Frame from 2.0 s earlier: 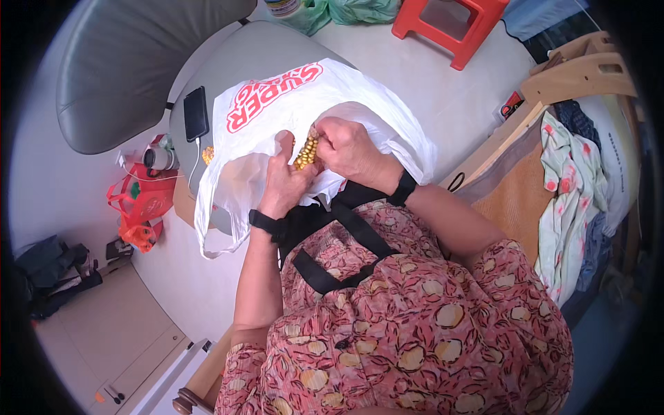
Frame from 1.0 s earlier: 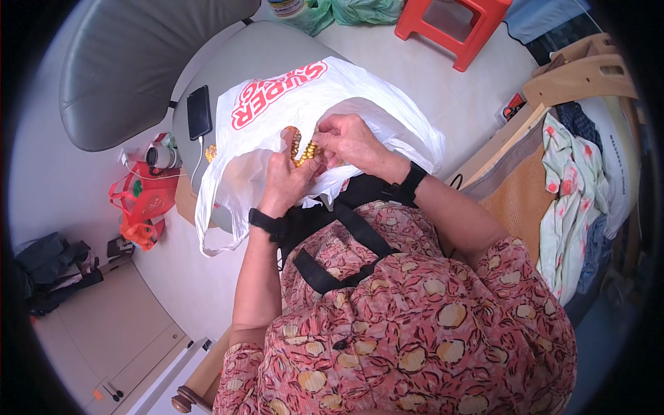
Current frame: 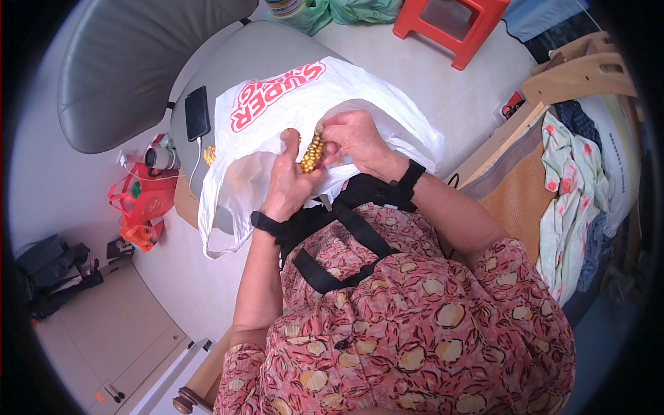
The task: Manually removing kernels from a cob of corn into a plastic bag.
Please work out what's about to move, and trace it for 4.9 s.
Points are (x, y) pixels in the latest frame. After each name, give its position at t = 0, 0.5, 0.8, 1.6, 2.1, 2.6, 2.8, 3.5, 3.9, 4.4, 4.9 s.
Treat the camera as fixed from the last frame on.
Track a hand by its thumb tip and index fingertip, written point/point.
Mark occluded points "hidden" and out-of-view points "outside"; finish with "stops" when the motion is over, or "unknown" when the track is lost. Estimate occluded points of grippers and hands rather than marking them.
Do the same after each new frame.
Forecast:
left hand: (318, 167)/(306, 142) (306, 173)/(296, 148) (305, 176)/(302, 153) (301, 173)/(302, 163) (303, 175)/(306, 153) (303, 173)/(303, 161) (303, 173)/(304, 159) (302, 173)/(305, 156) stops
right hand: (322, 133)/(317, 136) (320, 123)/(319, 129) (316, 123)/(320, 134) (319, 118)/(316, 128) (322, 129)/(319, 134) (316, 120)/(316, 131) (314, 128)/(315, 132) (323, 120)/(315, 127) (318, 122)/(313, 130) (316, 130)/(312, 136) (315, 131)/(311, 137)

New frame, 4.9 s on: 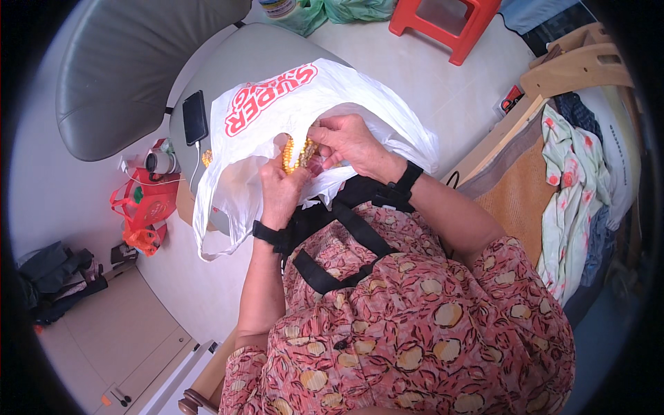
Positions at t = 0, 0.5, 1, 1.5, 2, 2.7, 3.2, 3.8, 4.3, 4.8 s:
right hand: (310, 131)/(307, 138) (313, 131)/(307, 136) (309, 133)/(306, 136) (310, 138)/(306, 136) (314, 141)/(312, 133) (316, 138)/(317, 134) (318, 129)/(316, 135) (319, 137)/(323, 132) (319, 130)/(320, 128) (318, 124)/(319, 119)

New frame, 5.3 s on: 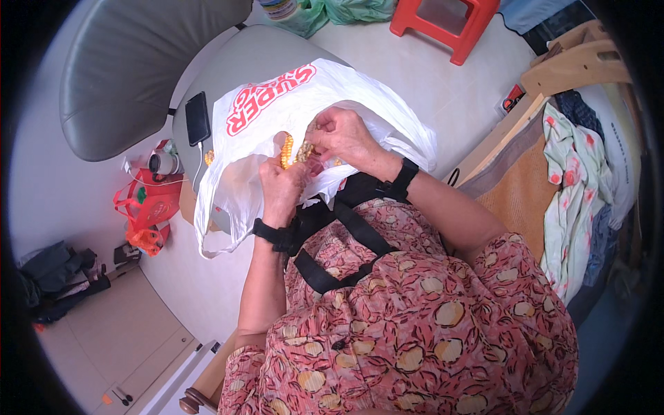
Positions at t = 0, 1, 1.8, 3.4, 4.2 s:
right hand: (310, 135)/(314, 130) (318, 129)/(315, 128) (317, 136)/(319, 136) (321, 128)/(316, 132) (323, 125)/(316, 131)

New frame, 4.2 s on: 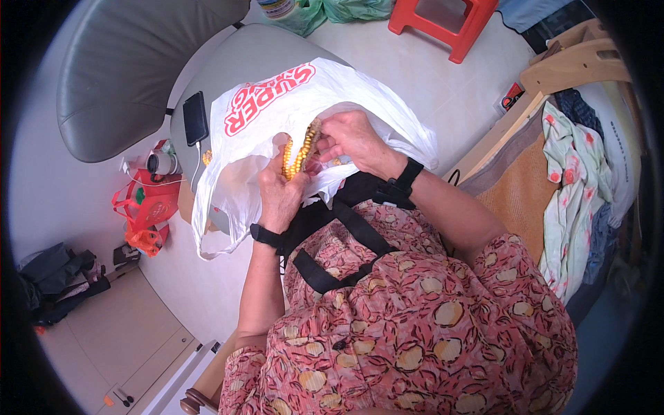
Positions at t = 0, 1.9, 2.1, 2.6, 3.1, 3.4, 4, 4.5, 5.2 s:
left hand: (300, 174)/(297, 152) (303, 173)/(292, 146) (305, 173)/(293, 146) (303, 174)/(291, 145) (303, 175)/(288, 144) (302, 174)/(287, 144) (304, 176)/(288, 144) (307, 173)/(287, 143) (301, 174)/(290, 137)

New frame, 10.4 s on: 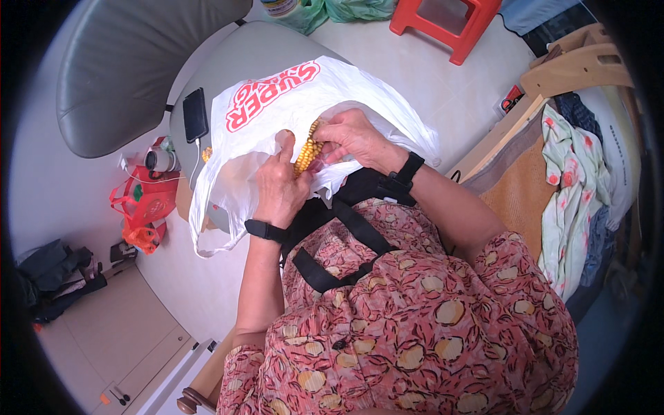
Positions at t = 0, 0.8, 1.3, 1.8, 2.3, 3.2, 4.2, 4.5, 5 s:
left hand: (302, 171)/(290, 132) (303, 174)/(288, 136) (305, 170)/(288, 139) (302, 170)/(288, 141) (303, 168)/(289, 140) (299, 169)/(287, 143) (301, 174)/(293, 149) stops
right hand: (315, 133)/(312, 136) (314, 132)/(311, 135) (322, 130)/(313, 130) (316, 131)/(311, 131) (323, 133)/(316, 131) (316, 138)/(310, 136) (318, 119)/(319, 119) (316, 132)/(325, 126) (320, 137)/(322, 131)

